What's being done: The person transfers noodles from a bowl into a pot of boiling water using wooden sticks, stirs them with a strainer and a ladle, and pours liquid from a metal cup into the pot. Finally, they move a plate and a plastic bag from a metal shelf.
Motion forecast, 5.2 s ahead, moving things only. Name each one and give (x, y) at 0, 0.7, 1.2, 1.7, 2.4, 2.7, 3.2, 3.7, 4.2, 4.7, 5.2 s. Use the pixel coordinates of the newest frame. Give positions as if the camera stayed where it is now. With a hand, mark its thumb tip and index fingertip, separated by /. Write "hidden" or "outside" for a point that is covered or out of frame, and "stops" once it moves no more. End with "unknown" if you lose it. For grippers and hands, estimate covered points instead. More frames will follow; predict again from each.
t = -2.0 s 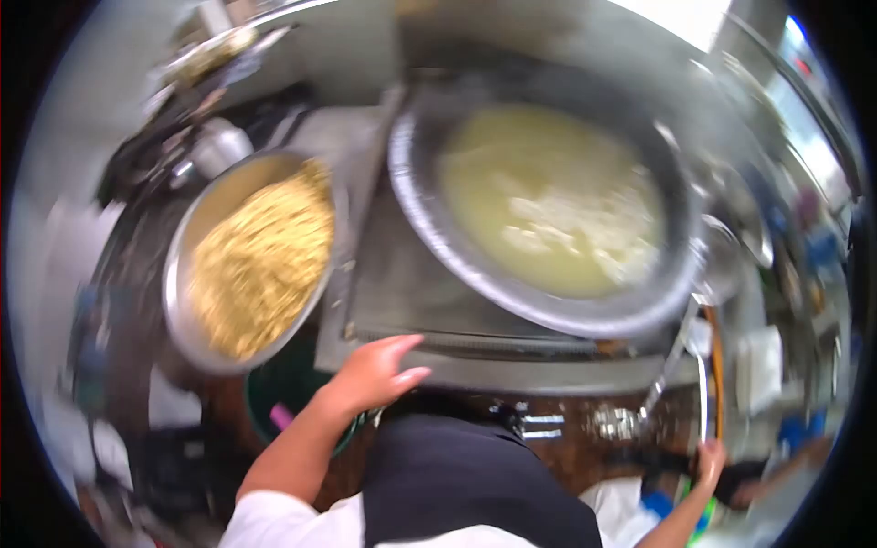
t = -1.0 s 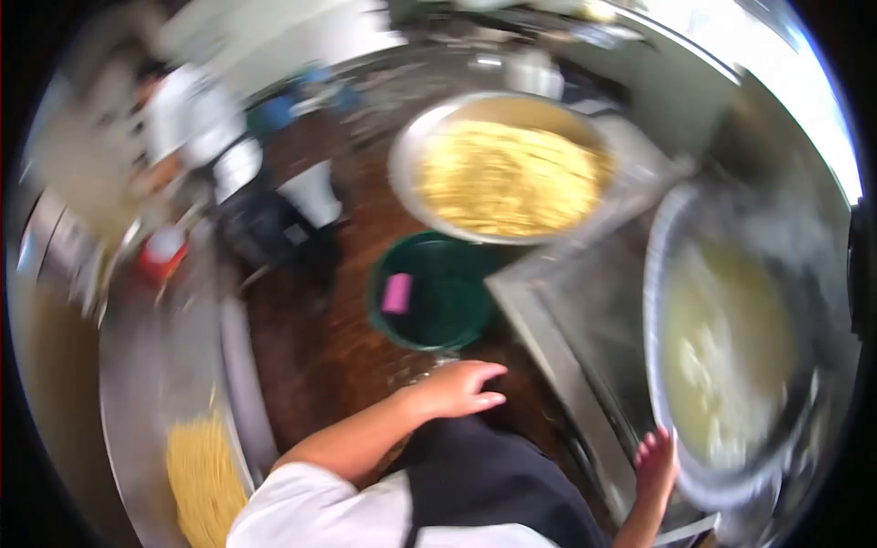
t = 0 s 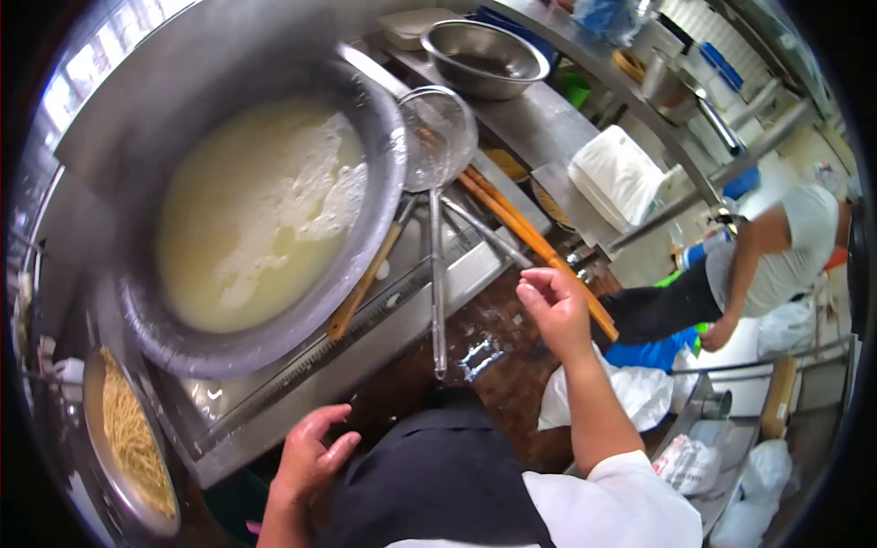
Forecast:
left hand: (355, 437)/(345, 412) (165, 455)/(154, 439) (164, 474)/(153, 456) (144, 451)/(137, 434) (249, 387)/(237, 361) (406, 357)/(400, 324) (698, 307)/(700, 284) (710, 255)/(705, 242) (721, 201)/(715, 191) (711, 172)/(702, 166) (701, 162)/(694, 158)
right hand: (522, 286)/(527, 274) (230, 370)/(228, 352) (198, 375)/(208, 382) (192, 379)/(197, 377) (500, 284)/(501, 264) (638, 313)/(639, 297) (740, 304)/(746, 288) (734, 238)/(737, 226) (743, 204)/(742, 192) (724, 173)/(715, 158) (701, 150)/(692, 141)

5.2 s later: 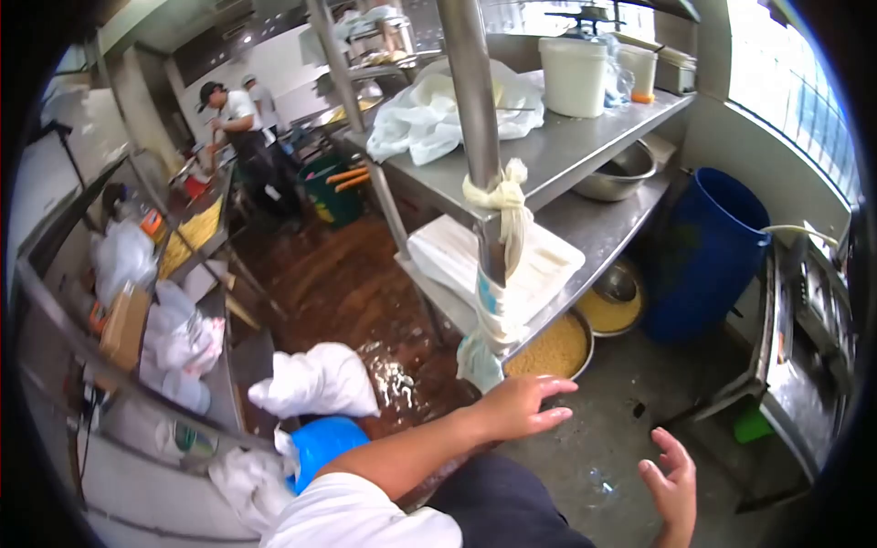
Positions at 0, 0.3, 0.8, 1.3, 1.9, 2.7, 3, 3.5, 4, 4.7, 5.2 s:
left hand: (567, 416)/(573, 388) (550, 468)/(550, 441) (494, 459)/(494, 433) (516, 468)/(516, 439) (523, 481)/(524, 452) (541, 496)/(539, 468) (536, 503)/(534, 473) (537, 502)/(535, 473) (530, 502)/(531, 474) (534, 500)/(534, 471) (521, 502)/(520, 473)
right hand: (642, 468)/(658, 433) (634, 486)/(641, 454) (590, 485)/(598, 454) (603, 500)/(611, 472) (621, 500)/(631, 473) (634, 510)/(645, 485) (627, 513)/(639, 487) (624, 517)/(634, 493) (611, 508)/(616, 496) (613, 530)/(609, 534) (606, 544)/(609, 538)

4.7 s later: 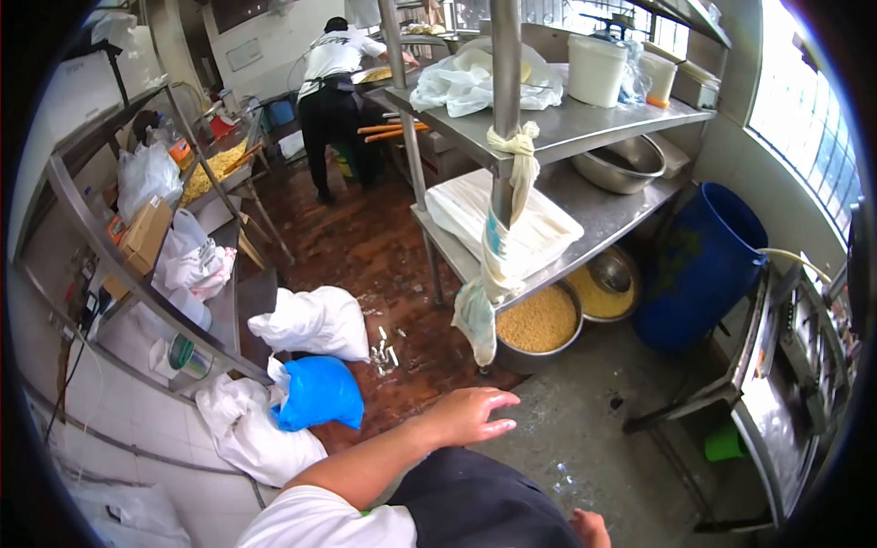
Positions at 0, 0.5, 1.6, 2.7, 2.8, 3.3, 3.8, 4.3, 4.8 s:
left hand: (512, 424)/(514, 399) (500, 424)/(501, 399) (433, 367)/(437, 348) (348, 317)/(346, 304) (323, 286)/(321, 276) (307, 193)/(311, 190) (335, 148)/(340, 144) (349, 104)/(355, 100) (353, 93)/(358, 88)
right hand: (576, 507)/(572, 510) (568, 520)/(572, 515) (553, 485)/(554, 488) (467, 380)/(471, 386) (439, 360)/(444, 367) (383, 270)/(397, 279) (362, 187)/(371, 196) (361, 131)/(372, 136) (423, 40)/(430, 53)

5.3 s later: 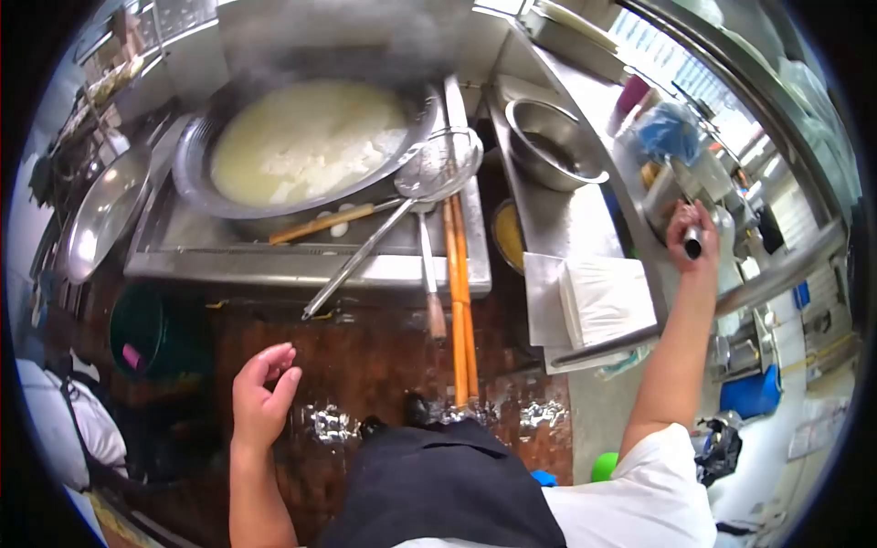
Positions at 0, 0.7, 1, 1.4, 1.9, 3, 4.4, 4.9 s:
large steel dipper cup with handle: (674, 199) (628, 137) (439, 124) (230, 132) (183, 112) (155, 143) (149, 172) (239, 138)
left hand: (294, 371)/(289, 348) (225, 291)/(222, 271) (183, 255)/(184, 239) (154, 252)/(155, 243) (133, 218)/(135, 211) (167, 193)/(157, 182) (149, 179)/(153, 177) (146, 226)/(154, 227)
right hand: (696, 199)/(686, 201) (678, 164)/(646, 147) (459, 154)/(421, 146) (218, 141)/(209, 148) (169, 121)/(171, 124) (143, 156)/(150, 157) (154, 204)/(159, 200) (221, 181)/(235, 172)

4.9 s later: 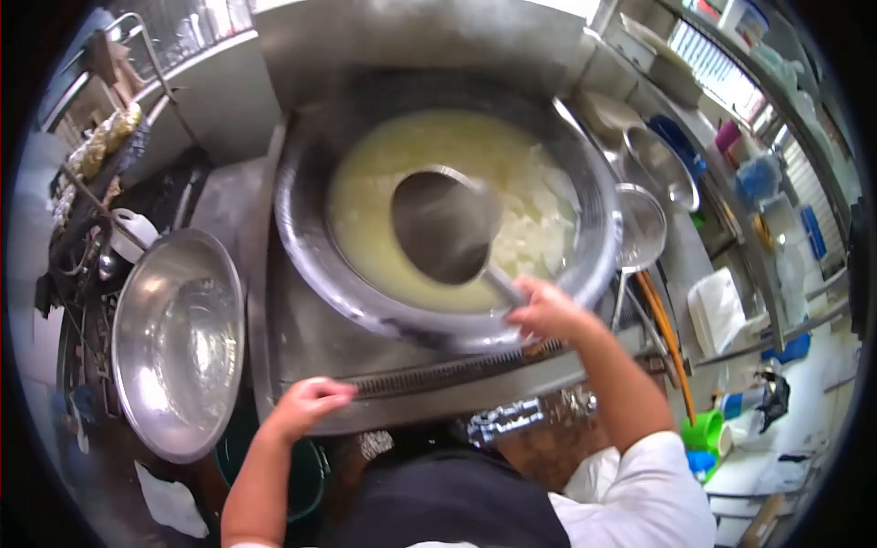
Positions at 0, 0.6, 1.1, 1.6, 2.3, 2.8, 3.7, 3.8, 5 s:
large steel dipper cup with handle: (445, 227) (524, 251) (425, 277) (354, 285) (333, 290) (316, 287) (535, 241) (530, 245) (350, 293)
left hand: (349, 402)/(352, 393) (343, 460)/(335, 464) (338, 472)/(328, 475) (326, 474)/(324, 484) (330, 481)/(334, 485) (335, 483)/(338, 485) (342, 493)/(343, 496) (342, 492)/(343, 495) (329, 486)/(330, 486)
right hand: (507, 318)/(505, 296) (539, 309)/(547, 309) (484, 346)/(479, 335) (424, 369)/(425, 349) (395, 372)/(409, 356) (397, 369)/(402, 339) (556, 299)/(563, 295) (548, 303)/(556, 301) (420, 372)/(422, 355)

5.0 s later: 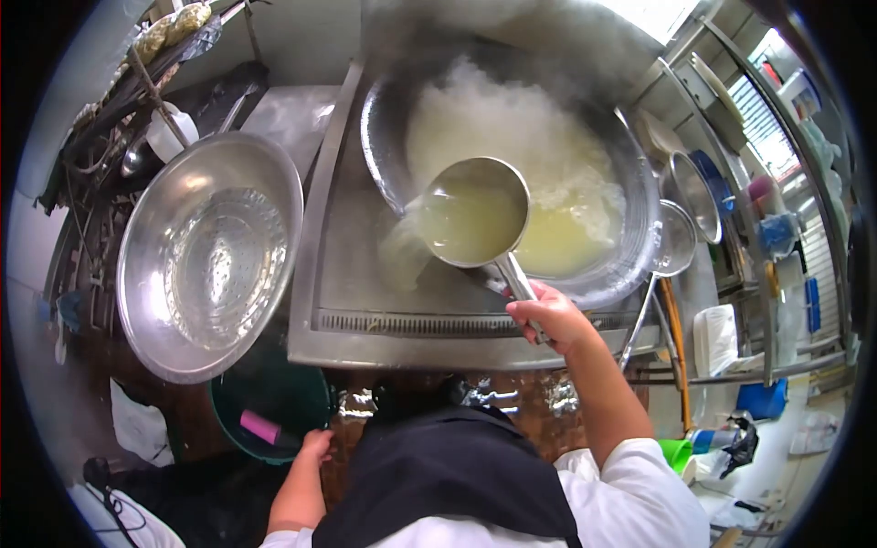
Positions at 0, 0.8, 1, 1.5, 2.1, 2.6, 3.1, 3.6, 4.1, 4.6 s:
large steel dipper cup with handle: (476, 212) (451, 212) (447, 212) (430, 202) (370, 296) (424, 324) hidden hidden hidden hidden
left hand: (333, 430)/(332, 430) (342, 441)/(341, 444) (339, 437)/(339, 439) (336, 434)/(338, 437) (356, 414)/(354, 416) (424, 438)/(420, 431) (728, 460)/(732, 447) (834, 377)/(835, 369) unknown
right hand: (510, 307)/(507, 294) (479, 307)/(487, 302) (476, 308)/(484, 298) (469, 312)/(479, 282) (395, 367)/(399, 369) (512, 403)/(511, 379) (749, 460)/(748, 456) unknown

